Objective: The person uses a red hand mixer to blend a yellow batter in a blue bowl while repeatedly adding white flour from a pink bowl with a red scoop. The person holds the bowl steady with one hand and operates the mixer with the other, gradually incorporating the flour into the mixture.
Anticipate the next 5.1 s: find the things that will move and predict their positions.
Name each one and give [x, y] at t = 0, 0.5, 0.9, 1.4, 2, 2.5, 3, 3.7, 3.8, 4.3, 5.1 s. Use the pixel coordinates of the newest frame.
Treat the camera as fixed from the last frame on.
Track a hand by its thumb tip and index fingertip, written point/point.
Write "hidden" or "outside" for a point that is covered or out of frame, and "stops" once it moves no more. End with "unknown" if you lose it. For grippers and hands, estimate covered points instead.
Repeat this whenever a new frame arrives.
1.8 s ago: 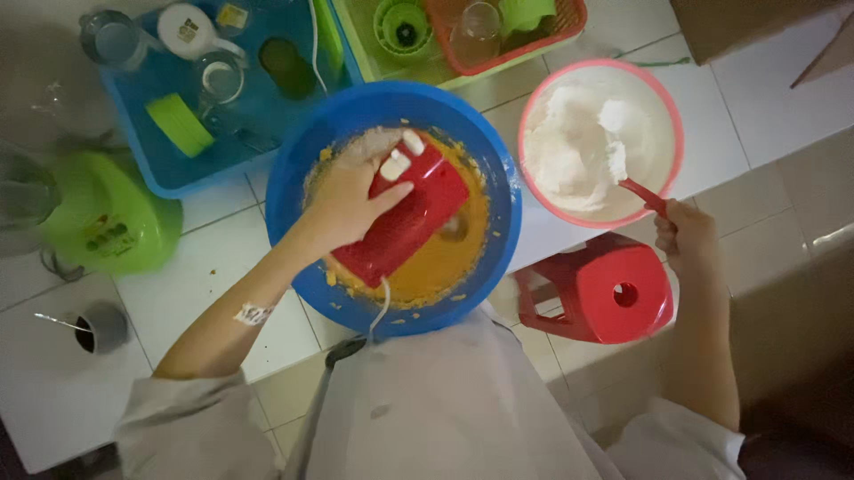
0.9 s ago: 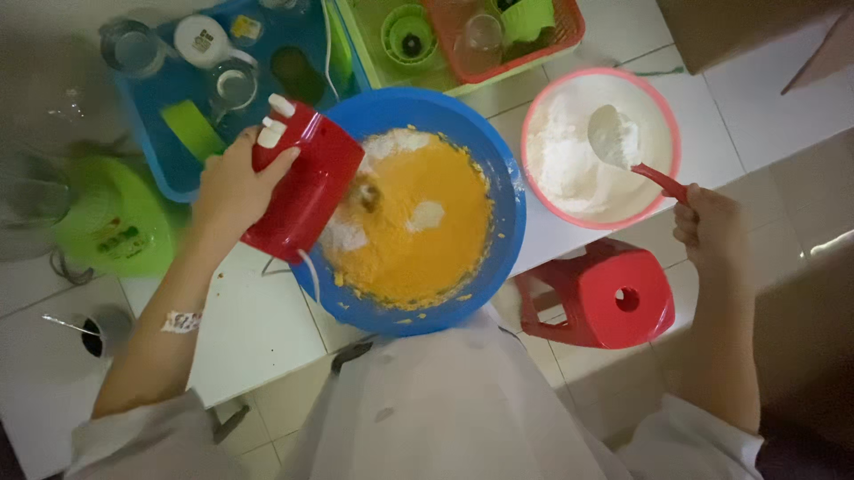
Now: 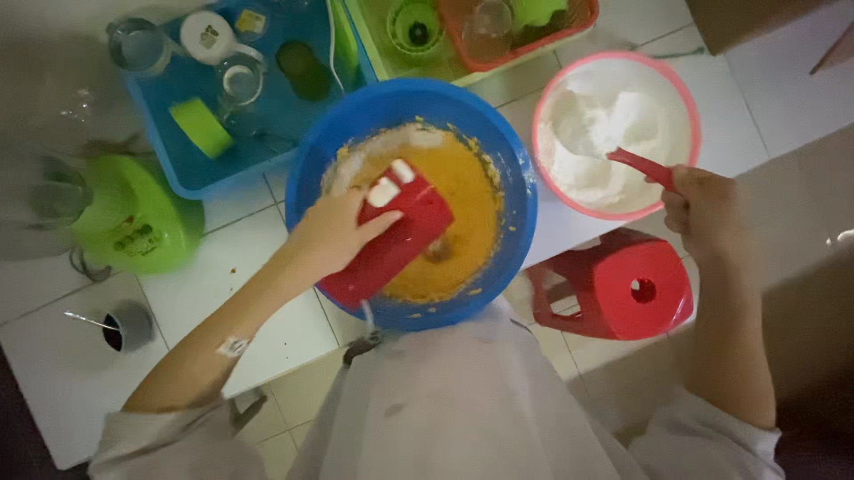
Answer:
red hand mixer: [387, 235] [302, 195] [350, 149] [409, 158] [343, 243] [326, 158] [407, 162] [308, 219] [300, 198] [391, 158] [341, 229]
red plastic scoop: [615, 153] [502, 218] [487, 230] [529, 212] [511, 194] [500, 204] [535, 221] [471, 160] [475, 165] [677, 150] [663, 168]
left hand: [396, 212]/[383, 197] [299, 166]/[268, 156] [336, 117]/[318, 98] [400, 130]/[393, 116] [352, 224]/[319, 208] [311, 131]/[299, 115] [401, 132]/[392, 121] [312, 187]/[278, 185] [299, 165]/[270, 164] [384, 125]/[371, 117] [337, 197]/[325, 190]
right hand: [680, 187]/[687, 205] [553, 220]/[545, 226] [520, 230]/[512, 237] [572, 223]/[570, 250] [555, 193]/[550, 205] [532, 214]/[540, 236] [572, 242]/[563, 246] [490, 177]/[490, 181] [498, 180]/[498, 179] [706, 183]/[691, 181] [699, 173]/[707, 196]

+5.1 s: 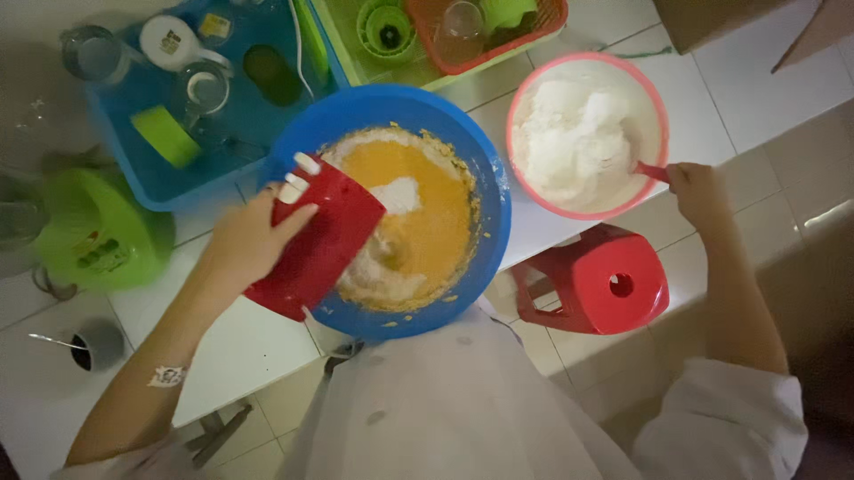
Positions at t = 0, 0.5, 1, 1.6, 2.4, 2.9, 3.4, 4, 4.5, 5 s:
red hand mixer: [318, 239] [277, 181] [370, 157] [356, 239] [314, 166] [391, 179] [336, 250] [280, 184] [329, 150] [299, 169]
red plastic scoop: [638, 167] [625, 182] [633, 179] [646, 165] [653, 148] [651, 143] [645, 138] [622, 141] [472, 218] [456, 232]
left hand: [312, 206]/[300, 198] [258, 144]/[246, 149] [362, 121]/[349, 113] [359, 214]/[348, 196] [303, 133]/[278, 116] [392, 147]/[377, 132] [339, 232]/[317, 206] [264, 153]/[235, 140] [311, 115]/[287, 94] [290, 134]/[257, 115]
right hand: [673, 171]/[681, 193] [662, 188]/[657, 204] [678, 197]/[667, 207] [689, 192]/[682, 197] [708, 178]/[702, 185] [709, 158]/[706, 176] [705, 154]/[705, 180] [687, 156]/[664, 176] [517, 209]/[526, 239] [491, 233]/[489, 241]

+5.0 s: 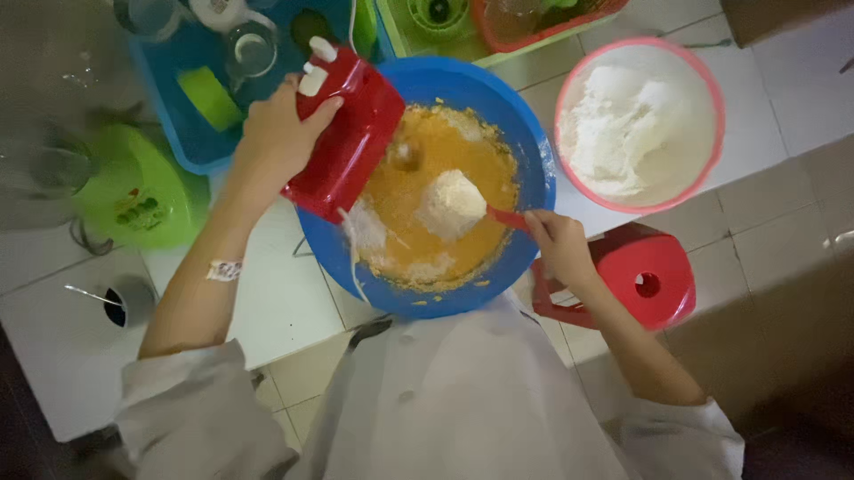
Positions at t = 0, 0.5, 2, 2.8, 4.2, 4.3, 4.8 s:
red hand mixer: [346, 133] [335, 157] [330, 168] [431, 161] [393, 153] [414, 157] [408, 219]
red plastic scoop: [491, 213] [517, 184] [505, 167] [576, 210] [621, 180] [624, 180] [660, 178]
left hand: [343, 94]/[307, 74] [335, 125]/[299, 113] [336, 134]/[296, 127] [431, 135]/[418, 116] [396, 116]/[368, 104] [416, 119]/[389, 108] [416, 192]/[404, 182]
right hand: [528, 217]/[524, 225] [549, 192]/[551, 212] [531, 175]/[529, 191] [619, 249]/[612, 276] [667, 193]/[655, 207] [667, 196]/[654, 208] [703, 201]/[701, 220]

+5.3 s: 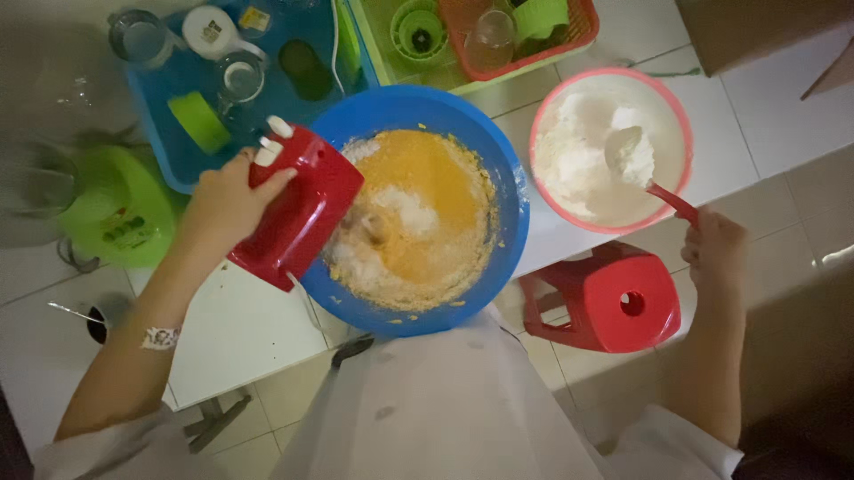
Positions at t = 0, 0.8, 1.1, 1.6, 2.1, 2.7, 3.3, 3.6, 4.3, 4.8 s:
red hand mixer: [298, 205] [395, 167] [408, 216] [325, 235] [313, 162] [408, 165] [326, 252] [295, 199] [389, 184] [325, 240]
red plastic scoop: [653, 188] [659, 178] [662, 177] [639, 171] [512, 195] [528, 211] [486, 183] [491, 184] [524, 214] [536, 192]
left hand: [291, 172]/[272, 170] [389, 136]/[373, 128] [411, 190]/[402, 189] [335, 208]/[307, 190] [312, 127]/[276, 121] [412, 133]/[384, 121] [335, 232]/[303, 212] [291, 167]/[254, 157] [386, 158]/[351, 142] [328, 215]/[297, 201]
right hand: [699, 220]/[688, 228] [712, 205]/[687, 210] [710, 217]/[689, 215] [703, 183]/[676, 199] [565, 198]/[559, 221] [576, 220]/[566, 253] [524, 185]/[527, 212] [519, 188]/[524, 213] [546, 248]/[550, 248] [566, 216]/[564, 218]

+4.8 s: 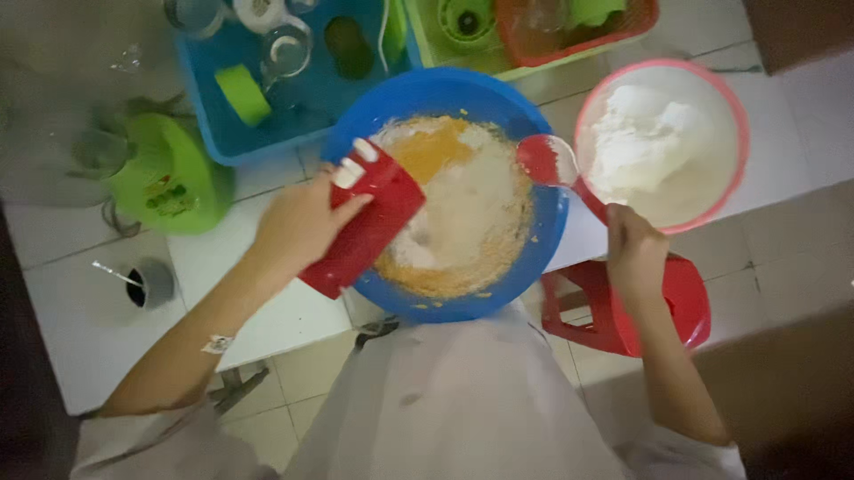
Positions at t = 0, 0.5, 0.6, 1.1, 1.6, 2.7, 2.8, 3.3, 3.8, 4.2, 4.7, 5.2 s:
red hand mixer: [363, 219] [353, 154] [364, 148] [434, 133] [448, 190] [435, 136] [469, 133] [527, 188] [455, 263] [404, 161] [507, 187] [413, 243]
red plastic scoop: [576, 185] [534, 189] [534, 193] [557, 196] [705, 184] [682, 196] stops
left hand: [368, 193]/[337, 178] [353, 121]/[313, 109] [363, 111]/[325, 98] [438, 95]/[397, 84] [452, 150]/[440, 144] [349, 207]/[357, 180] [277, 201]/[299, 178] [322, 257]/[333, 234] [340, 257]/[343, 246] [341, 253]/[343, 241] [340, 255]/[340, 241] [331, 253]/[339, 249]
right hand: [607, 211]/[605, 213] [566, 237]/[566, 224] [564, 239]/[566, 226] [592, 254]/[582, 234] [729, 209]/[713, 215] [425, 127]/[438, 120] [474, 119]/[501, 97] [541, 181]/[571, 134] [483, 278]/[477, 203] [425, 172]/[412, 103] [527, 189]/[530, 118] [438, 246]/[404, 181]

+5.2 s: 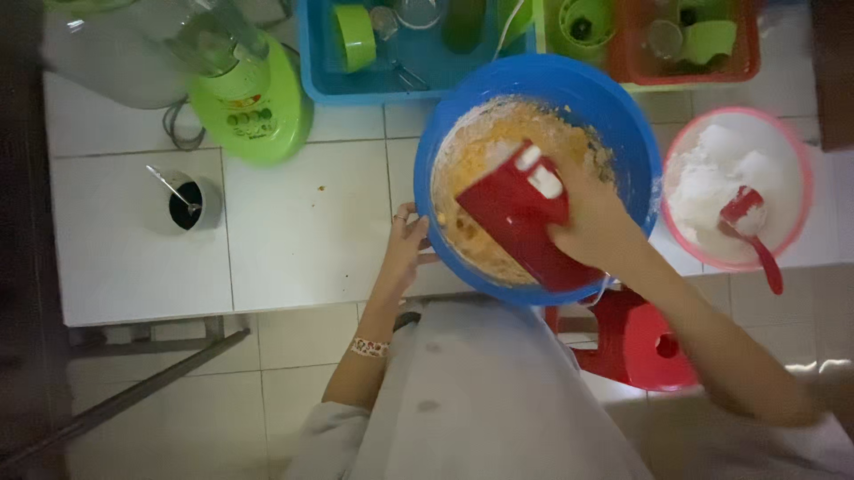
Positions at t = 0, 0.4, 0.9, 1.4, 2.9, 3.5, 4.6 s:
red hand mixer: [531, 217] [572, 136] [578, 237] [586, 139] [540, 233] [618, 174] [594, 194]
right hand: [558, 226]/[540, 156] [600, 149]/[607, 80] [613, 245]/[603, 181] [611, 158]/[611, 81] [569, 247]/[574, 199] [645, 189]/[667, 137] [623, 210]/[642, 139]

